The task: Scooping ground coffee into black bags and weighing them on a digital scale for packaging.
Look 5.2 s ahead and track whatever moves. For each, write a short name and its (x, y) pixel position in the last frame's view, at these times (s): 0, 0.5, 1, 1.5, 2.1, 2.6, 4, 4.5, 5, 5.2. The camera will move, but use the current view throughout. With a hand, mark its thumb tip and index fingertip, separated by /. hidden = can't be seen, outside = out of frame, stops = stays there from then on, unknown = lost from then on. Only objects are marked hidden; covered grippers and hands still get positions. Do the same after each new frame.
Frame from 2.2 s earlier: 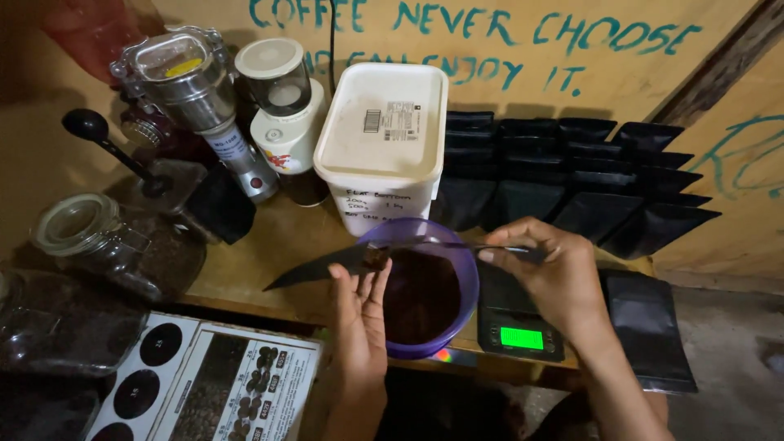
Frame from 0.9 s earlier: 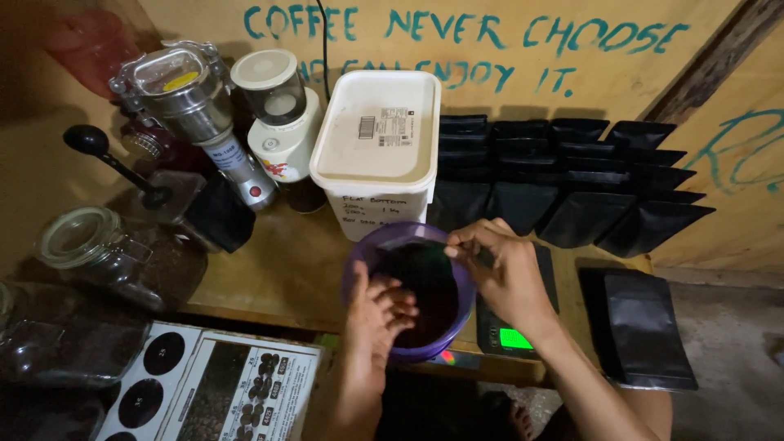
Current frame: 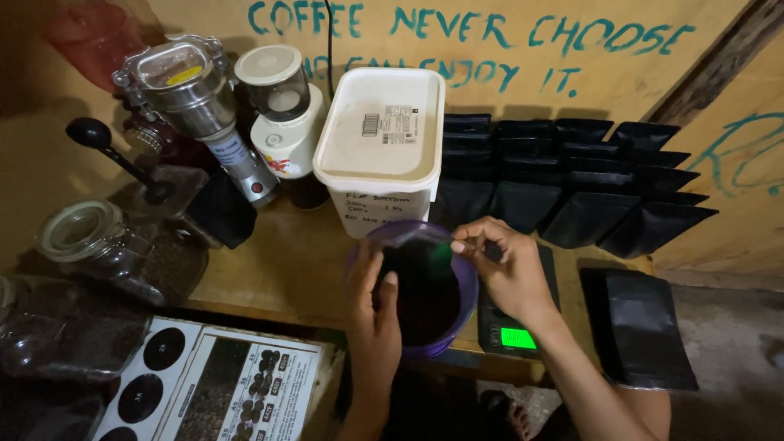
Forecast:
black coffee pouch: (416, 267) (415, 271) (424, 247) (414, 236) (429, 252) (414, 262) (538, 241) (544, 266) stops
left hand: (388, 279)/(366, 248) (381, 273)/(382, 271) (388, 273)/(385, 260) (386, 271)/(384, 265) (394, 274)/(383, 258) (404, 278)/(341, 236) (431, 298)/(420, 295) (428, 296)/(428, 274) stops
right hand: (457, 243)/(455, 245) (454, 256)/(456, 256) (461, 254)/(464, 254) (452, 268)/(457, 265) (471, 241)/(474, 244) (452, 252)/(453, 253) (596, 230)/(600, 237) (591, 254)/(588, 263) (600, 268)/(603, 250) (629, 293)/(648, 262)

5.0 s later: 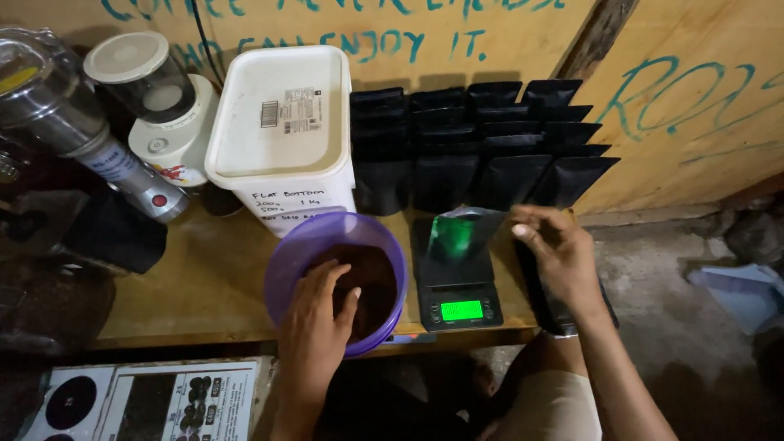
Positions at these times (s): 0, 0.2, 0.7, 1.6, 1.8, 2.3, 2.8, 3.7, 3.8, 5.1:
black coffee pouch: (463, 239) (460, 235) (460, 235) (460, 236) (458, 236) (427, 220) (278, 267) (227, 269) (222, 270) (221, 272)
left hand: (356, 292)/(348, 267) (357, 291)/(349, 266) (357, 289)/(348, 268) (351, 286)/(347, 267) (351, 286)/(346, 267) (330, 286)/(358, 279) (213, 290)/(286, 238) (228, 280)/(236, 255) (228, 280)/(232, 255) (220, 281)/(233, 256)
right hand: (515, 231)/(516, 213) (544, 251)/(558, 218) (528, 315)/(593, 251) (507, 225)/(503, 215) (503, 224)/(502, 218) (477, 212)/(480, 213) (335, 271)/(333, 270) (336, 277)/(341, 275) (335, 276)/(345, 271) (354, 263)/(341, 265)

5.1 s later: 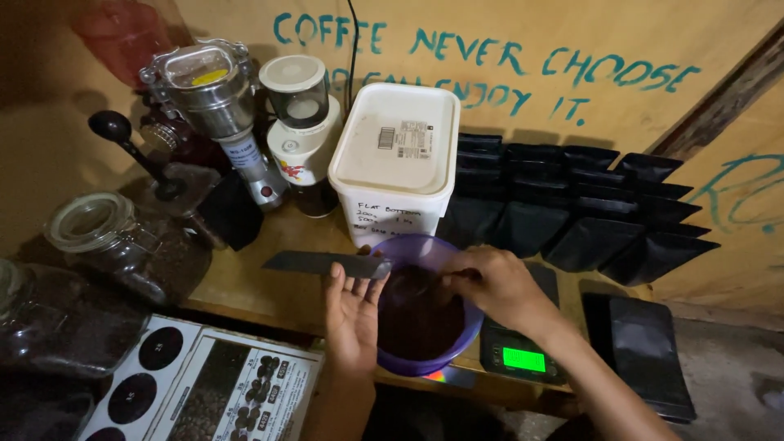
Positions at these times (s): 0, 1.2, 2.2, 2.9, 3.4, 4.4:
black coffee pouch: (328, 265) (362, 272) (348, 267) (338, 266) (366, 269) (423, 273)
metal spoon: (429, 287) (439, 273) (438, 274) (443, 270) (469, 293) hidden
left hand: (336, 272)/(344, 253) (373, 279)/(366, 257) (363, 273)/(358, 253) (352, 270)/(350, 250) (355, 275)/(385, 252) (415, 300)/(368, 248)
right hand: (450, 285)/(438, 283) (435, 279)/(432, 268) (467, 290)/(461, 279) (464, 276)/(465, 269) (470, 307)/(470, 289) (468, 258)/(466, 257)

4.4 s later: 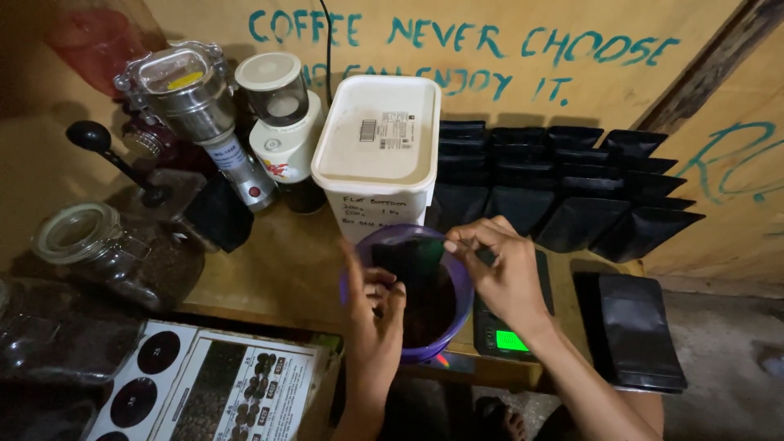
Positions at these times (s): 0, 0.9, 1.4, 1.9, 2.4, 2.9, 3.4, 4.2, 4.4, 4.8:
black coffee pouch: (408, 262) (535, 253) (529, 260) (528, 259) (528, 259) (528, 259) (528, 259) (528, 259) (532, 257) (503, 259)
left hand: (398, 289)/(348, 241) (411, 292)/(407, 267) (413, 293)/(410, 272) (414, 295)/(411, 272) (415, 293)/(413, 272) (415, 297)/(411, 276) (417, 298)/(409, 277) (416, 299)/(410, 277) (416, 298)/(410, 277) (414, 286)/(402, 257)
right hand: (448, 245)/(446, 244) (590, 245)/(591, 239) (581, 255)/(580, 251) (604, 296)/(624, 275) (583, 320)/(638, 284) (586, 325)/(638, 286) (607, 310)/(657, 281) (557, 254)/(558, 246) (560, 246)/(563, 244) (537, 242)/(544, 246)

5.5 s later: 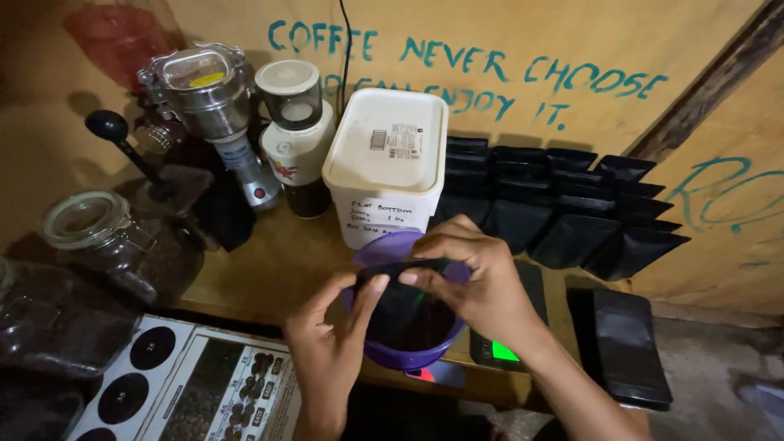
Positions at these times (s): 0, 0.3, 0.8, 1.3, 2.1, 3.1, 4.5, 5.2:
black coffee pouch: (404, 294) (399, 289) (375, 272) (311, 213) (268, 227) (233, 210) (245, 212) (245, 212)
black coffee pouch: (630, 345) (630, 345) (630, 345) (630, 345) (630, 345) (630, 345) (630, 345) (659, 337)
left hand: (379, 281)/(372, 279) (376, 281)/(374, 279) (338, 266)/(336, 260) (298, 253)/(289, 247) (251, 257)/(245, 257) (234, 238)/(225, 238) (412, 274)/(409, 270) (480, 304)/(479, 290)
right hand: (404, 277)/(412, 263) (393, 272)/(402, 264) (390, 245)/(402, 245) (314, 183)/(319, 180) (257, 198)/(248, 196) (240, 188)/(219, 188) (603, 346)/(641, 327) (622, 359)/(704, 330)

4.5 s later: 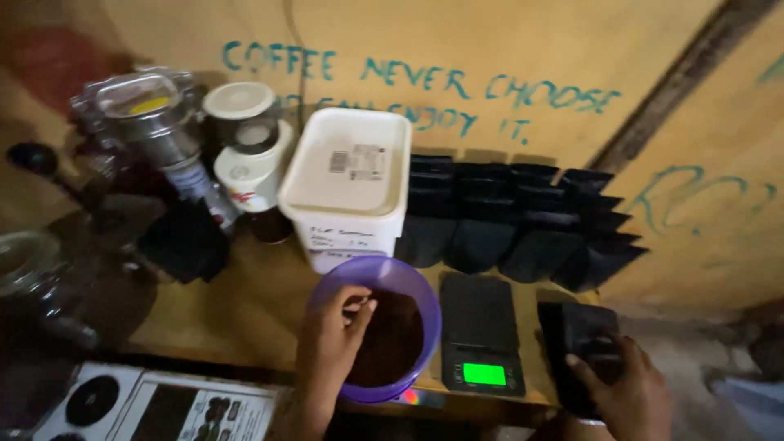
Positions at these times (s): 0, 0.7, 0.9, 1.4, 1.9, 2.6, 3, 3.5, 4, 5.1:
black coffee pouch: (593, 343) (626, 354) (611, 350) (480, 336) (479, 348) (472, 361) (519, 344) (547, 357) (532, 378) (534, 372)
left hand: (373, 302)/(370, 298) (440, 334)/(438, 319) (522, 395)/(508, 363) (484, 366)/(475, 353) (514, 390)/(476, 352) (505, 405)/(482, 395) (516, 389)/(470, 361) (534, 399)/(532, 369) (523, 396)/(505, 364) (502, 365)/(524, 363)
right hand: (573, 363)/(609, 341) (591, 378)/(667, 344) (571, 394)/(664, 346) (574, 391)/(584, 368) (538, 396)/(532, 371) (537, 413)/(521, 388) (569, 395)/(558, 413) (549, 396)/(539, 393) (544, 401)/(541, 394) (581, 402)/(568, 389)

